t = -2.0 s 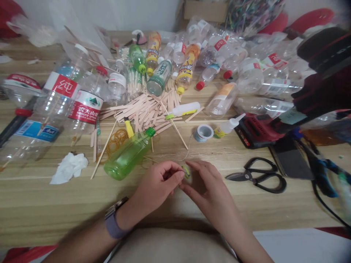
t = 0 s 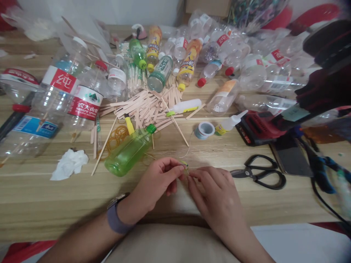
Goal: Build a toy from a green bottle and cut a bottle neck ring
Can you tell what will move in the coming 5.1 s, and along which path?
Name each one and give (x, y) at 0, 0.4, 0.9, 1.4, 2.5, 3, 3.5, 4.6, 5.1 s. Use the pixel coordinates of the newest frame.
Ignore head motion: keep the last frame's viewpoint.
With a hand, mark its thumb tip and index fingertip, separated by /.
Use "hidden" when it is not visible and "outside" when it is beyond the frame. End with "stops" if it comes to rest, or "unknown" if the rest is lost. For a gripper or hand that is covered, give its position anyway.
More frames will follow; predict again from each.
small green bottle neck ring: (185, 167) (184, 170) (187, 173) (190, 177) hidden hidden hidden hidden hidden
left hand: (187, 166)/(183, 172) (185, 167)/(186, 173) (188, 176)/(192, 178) (184, 175)/(189, 181) (186, 175)/(185, 186) (186, 175)/(183, 188) (188, 177)/(184, 191) (191, 177)/(187, 186) (193, 171)/(184, 181)

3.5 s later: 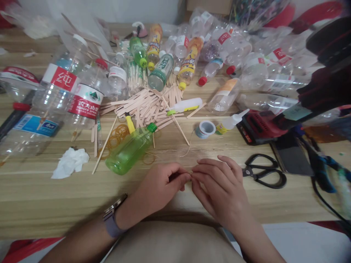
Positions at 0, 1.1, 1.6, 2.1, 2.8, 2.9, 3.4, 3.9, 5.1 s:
left hand: (188, 176)/(185, 189) (192, 176)/(188, 184) (193, 170)/(185, 180) (187, 166)/(185, 174) (182, 165)/(180, 176) (180, 163)/(178, 176) (181, 161)/(175, 177) stops
right hand: (195, 174)/(189, 179) (197, 174)/(192, 176) (194, 176)/(192, 178) (200, 179)/(199, 184) (209, 183)/(208, 191) (209, 186)/(208, 194) (215, 183)/(215, 196) (199, 177)/(201, 186) (200, 168)/(205, 179)

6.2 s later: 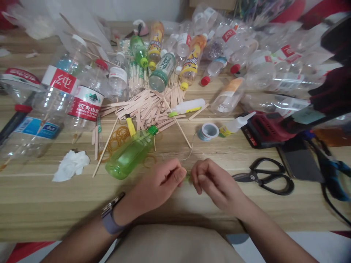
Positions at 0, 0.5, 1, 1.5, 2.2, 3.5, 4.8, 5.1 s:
small green bottle neck ring: (189, 178) (190, 168) (191, 175) (185, 167) hidden (181, 161) (188, 170) (188, 167)
left hand: (187, 171)/(177, 186) (183, 170)/(184, 170) (187, 176)/(185, 188) (183, 169)/(178, 181) (180, 164)/(178, 173) (183, 161)/(183, 172) (188, 174)/(188, 182) (187, 174)/(187, 183)
right hand: (197, 175)/(202, 185) (205, 167)/(205, 179) (206, 166)/(206, 177) (203, 168)/(204, 175) (206, 163)/(207, 173) (190, 175)/(187, 180) (193, 168)/(189, 169) (192, 172)/(191, 176)

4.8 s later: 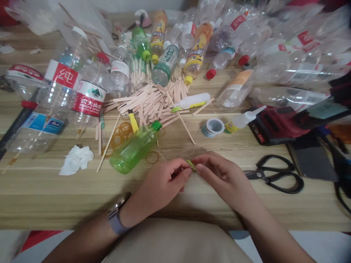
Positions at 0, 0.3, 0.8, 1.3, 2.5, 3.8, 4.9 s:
small green bottle neck ring: (191, 166) (192, 163) (196, 171) (200, 169) (194, 164) (192, 171) (200, 172)
left hand: (191, 170)/(191, 178) (190, 170)/(190, 179) (194, 175)/(190, 185) (190, 172)/(193, 179) (193, 171)/(191, 179) (194, 167)/(189, 174) (182, 159)/(180, 167)
right hand: (196, 164)/(193, 165) (195, 168)/(195, 172) (198, 176)/(198, 180) (199, 175)/(200, 179) (196, 169)/(193, 171) (197, 172)/(195, 173) (211, 178)/(216, 189)

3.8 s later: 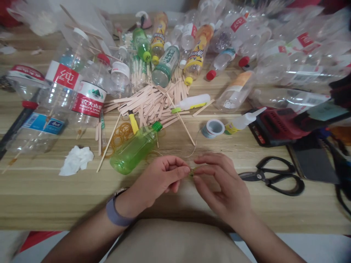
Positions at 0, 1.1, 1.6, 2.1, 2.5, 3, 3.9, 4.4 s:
small green bottle neck ring: (191, 172) (199, 173) (193, 184) (199, 197) (196, 198) (196, 198) (194, 195) (165, 170)
left hand: (193, 168)/(189, 175) (181, 160)/(180, 168) (184, 164)/(182, 174) (198, 173)/(186, 184) (195, 182)/(188, 196) (195, 182)/(189, 196) (190, 179)/(182, 191) (165, 144)/(159, 161)
right hand: (196, 173)/(195, 175) (211, 180)/(215, 190) (207, 178)/(212, 189) (200, 178)/(204, 189) (192, 185)/(195, 193) (192, 186)/(197, 194) (188, 182)/(192, 189) (191, 156)/(197, 165)

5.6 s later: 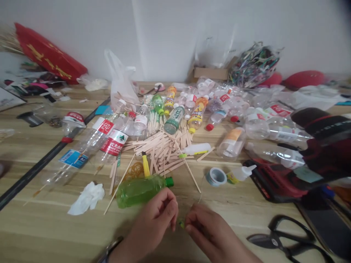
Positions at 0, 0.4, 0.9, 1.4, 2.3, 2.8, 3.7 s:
green plastic bottle: (144, 191) (144, 191) (147, 189) (152, 202) (161, 229) (160, 229) (150, 256)
small green bottle neck ring: (182, 224) (174, 224) (164, 224) (164, 224) hidden hidden hidden
wooden stick rotor with green cap: (183, 156) (183, 156) (182, 156) (206, 142) (196, 176) (183, 189) (154, 181)
thin string: (198, 203) (196, 204) (192, 205) (188, 206) hidden hidden hidden
left hand: (180, 197)/(173, 214) (184, 225)/(183, 217) (146, 197)/(148, 176) (146, 217)/(148, 186) (153, 259)/(158, 204) outside/(158, 207) (149, 259)/(159, 190)
right hand: (186, 225)/(192, 236) (194, 198)/(191, 208) (188, 171)/(185, 177) (192, 163)/(195, 171) (183, 208)/(187, 211) (205, 220)/(200, 230) (175, 196)/(165, 190)

